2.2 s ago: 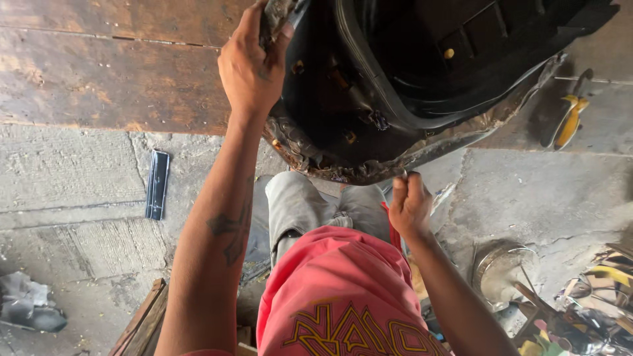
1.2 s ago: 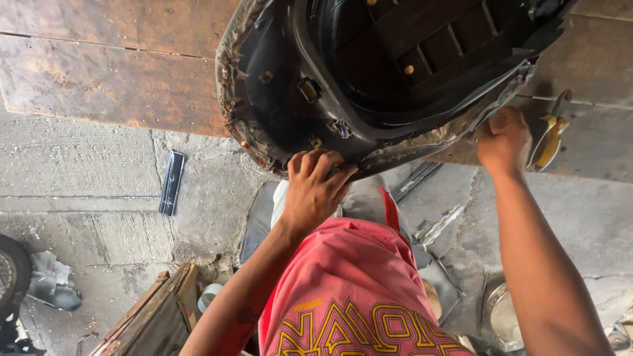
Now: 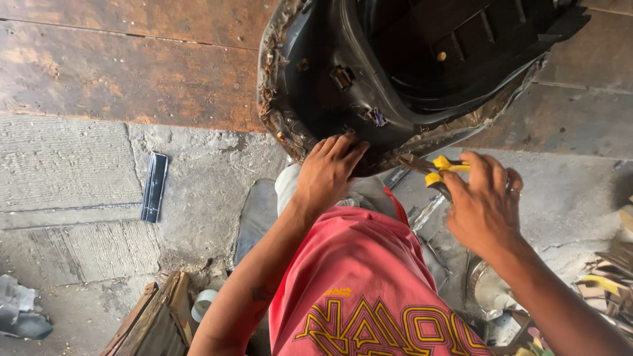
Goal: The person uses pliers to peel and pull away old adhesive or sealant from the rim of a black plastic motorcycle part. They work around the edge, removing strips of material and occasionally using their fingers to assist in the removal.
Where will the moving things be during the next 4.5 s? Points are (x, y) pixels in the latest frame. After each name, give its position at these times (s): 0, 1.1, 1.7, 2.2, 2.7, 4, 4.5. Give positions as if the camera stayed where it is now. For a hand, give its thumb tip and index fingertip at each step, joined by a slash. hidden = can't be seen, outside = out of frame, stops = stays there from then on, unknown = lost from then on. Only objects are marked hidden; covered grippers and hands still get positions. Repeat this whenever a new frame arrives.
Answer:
black plastic motorcycle seat base: (410, 71) (412, 77) (401, 68) (400, 67) (400, 64) (397, 53) (398, 51)
yellow and black pliers: (442, 172) (445, 185) (469, 208) (443, 152) (443, 158) (440, 147) (444, 163)
left hand: (351, 180)/(366, 144) (365, 183)/(373, 144) (380, 178)/(392, 162) (383, 198)/(396, 164) (388, 179)/(387, 141) (380, 173)/(395, 155) (382, 173)/(395, 154)
right hand: (458, 204)/(447, 177) (439, 221)/(435, 201) (452, 234)/(455, 210) (449, 132)/(449, 128) (444, 141)/(445, 134) (463, 168)/(448, 146) (460, 182)/(455, 173)

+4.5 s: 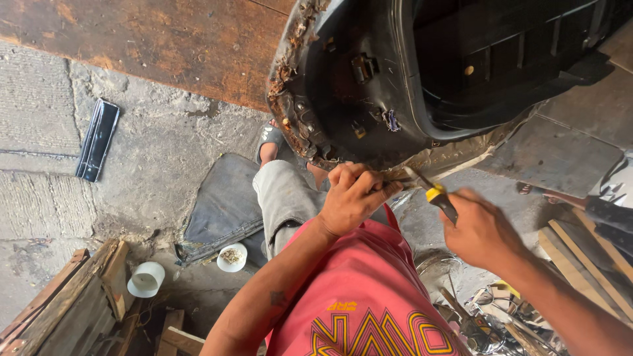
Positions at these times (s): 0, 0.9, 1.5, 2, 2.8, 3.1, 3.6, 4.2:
black plastic motorcycle seat base: (430, 77) (425, 79) (419, 86) (431, 77) (420, 84) (427, 84) (429, 79) (436, 73)
yellow and black pliers: (435, 195) (485, 203) (464, 182) (448, 204) (398, 192) (395, 191) (407, 191) (389, 187)
left hand: (382, 197)/(402, 182) (428, 183)/(428, 168) (387, 237)/(417, 194) (297, 104)/(290, 67) (325, 55)/(314, 1) (327, 57)/(314, 3) (326, 51)/outside (329, 53)/outside
right hand: (449, 218)/(445, 207) (461, 232)/(467, 207) (473, 218)/(474, 187) (450, 238)/(449, 201) (389, 213)/(419, 200) (410, 214)/(419, 206) (424, 221)/(424, 200) (406, 205)/(417, 199)

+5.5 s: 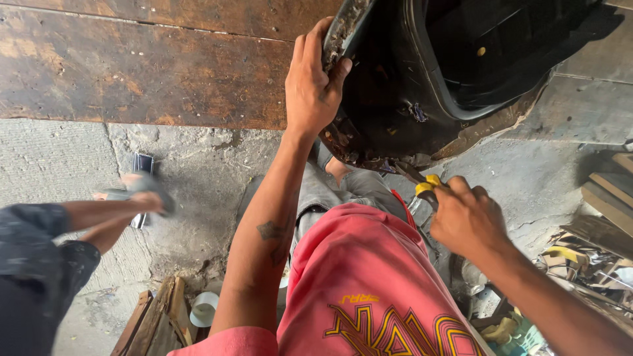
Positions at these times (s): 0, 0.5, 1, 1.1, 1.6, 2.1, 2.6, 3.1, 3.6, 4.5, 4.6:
black plastic motorcycle seat base: (457, 67) (463, 80) (461, 84) (463, 82) (458, 79) (455, 81) (460, 78) (462, 80) (457, 77) (461, 81) (463, 86)
yellow and black pliers: (425, 186) (447, 182) (431, 186) (426, 189) (429, 190) (435, 183) (422, 185) (428, 173) (409, 186) (399, 198) (409, 201)
left hand: (348, 63)/(330, 19) (347, 61)/(325, 19) (352, 62)/(333, 20) (352, 63)/(333, 20) (352, 58)/(329, 17) (347, 58)/(324, 18) (353, 55)/(330, 14) (355, 51)/(329, 13) (353, 50)/(326, 12) (356, 51)/(330, 8) (353, 59)/(327, 11)
right hand: (443, 212)/(440, 194) (463, 212)/(455, 189) (445, 203)/(439, 184) (443, 210)/(441, 191) (420, 205)/(418, 202) (456, 207)/(445, 179) (427, 205)/(423, 196) (443, 199)/(442, 174) (413, 198)/(423, 199) (405, 212)/(394, 211) (421, 228)/(407, 216)

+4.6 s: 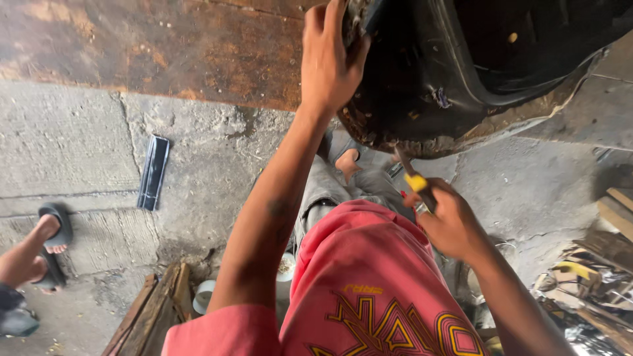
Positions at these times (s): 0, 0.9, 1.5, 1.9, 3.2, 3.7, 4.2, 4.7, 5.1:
black plastic motorcycle seat base: (480, 61) (465, 78) (466, 71) (458, 71) (475, 39) (471, 27) (507, 55) (481, 75) (486, 70)
yellow and black pliers: (415, 182) (475, 233) (488, 225) (487, 228) (543, 104) (601, 134) stops
left hand: (365, 33)/outside (398, 181)/(405, 157) (393, 178)/(398, 159) (386, 181)/(389, 164) (391, 165)/(385, 146) (394, 184)/(403, 158) (441, 104)/(465, 83) (405, 103)/(462, 87) (400, 175)/(400, 160)
right hand: (426, 215)/(412, 202) (457, 249)/(453, 238) (468, 239)/(464, 231) (469, 244)/(467, 234) (508, 119)/(535, 104) (400, 137)/(389, 163) (425, 169)/(416, 198) (390, 179)/(387, 189) (423, 191)/(429, 191)

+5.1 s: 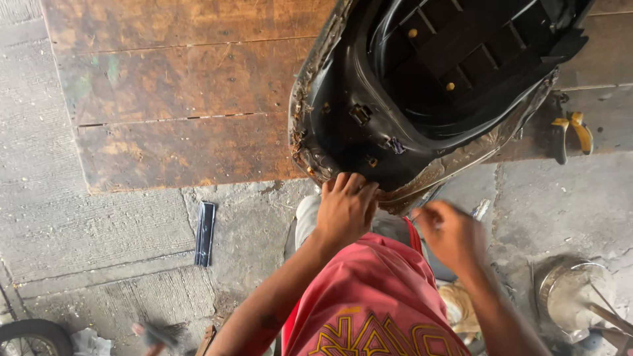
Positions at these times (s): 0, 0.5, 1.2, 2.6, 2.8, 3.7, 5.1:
black plastic motorcycle seat base: (433, 91) (426, 85) (415, 94) (410, 88) (408, 84) (414, 86) (414, 82)
yellow and black pliers: (570, 128) (570, 128) (570, 128) (583, 107) (606, 111) (463, 153) (416, 183)
left hand: (377, 201)/(376, 186) (378, 194)/(377, 189) (377, 202)/(374, 198) (377, 191)/(378, 193) (376, 190)/(379, 192) (376, 196)/(380, 195) (382, 194)/(385, 194)
right hand: (410, 213)/(420, 211) (391, 188)/(392, 184) (390, 189)/(393, 190) (580, 119)/(585, 114) (605, 126)/(600, 110) (503, 187)/(489, 158) (471, 207)/(455, 181)

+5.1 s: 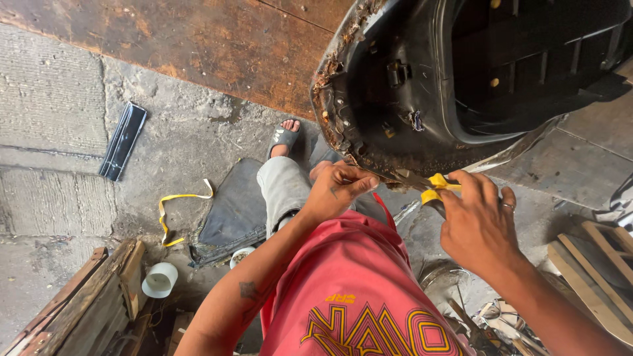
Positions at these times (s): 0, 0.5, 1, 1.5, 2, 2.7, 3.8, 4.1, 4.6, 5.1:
black plastic motorcycle seat base: (465, 81) (463, 82) (467, 83) (468, 81) (469, 81) (472, 87) (455, 94) (466, 117) (473, 128) (387, 45)
yellow and black pliers: (435, 189) (429, 190) (418, 190) (396, 167) (388, 174) (397, 176) (438, 202) (463, 281) (432, 308) (457, 258)
left hand: (376, 180)/(375, 180) (374, 182)/(376, 180) (373, 182)/(373, 181) (375, 185)/(378, 183) (377, 185)/(378, 183) (379, 188)/(379, 183) (322, 138)/(324, 122) (433, 25)/outside (462, 5)/outside outside
right hand: (452, 225)/(447, 196) (443, 224)/(445, 196) (425, 219)/(434, 223) (424, 199)/(423, 176) (410, 213)/(413, 191) (421, 209)/(421, 186) (437, 237)/(442, 206) (429, 292)/(433, 273) (399, 306)/(396, 297) (438, 257)/(424, 241)

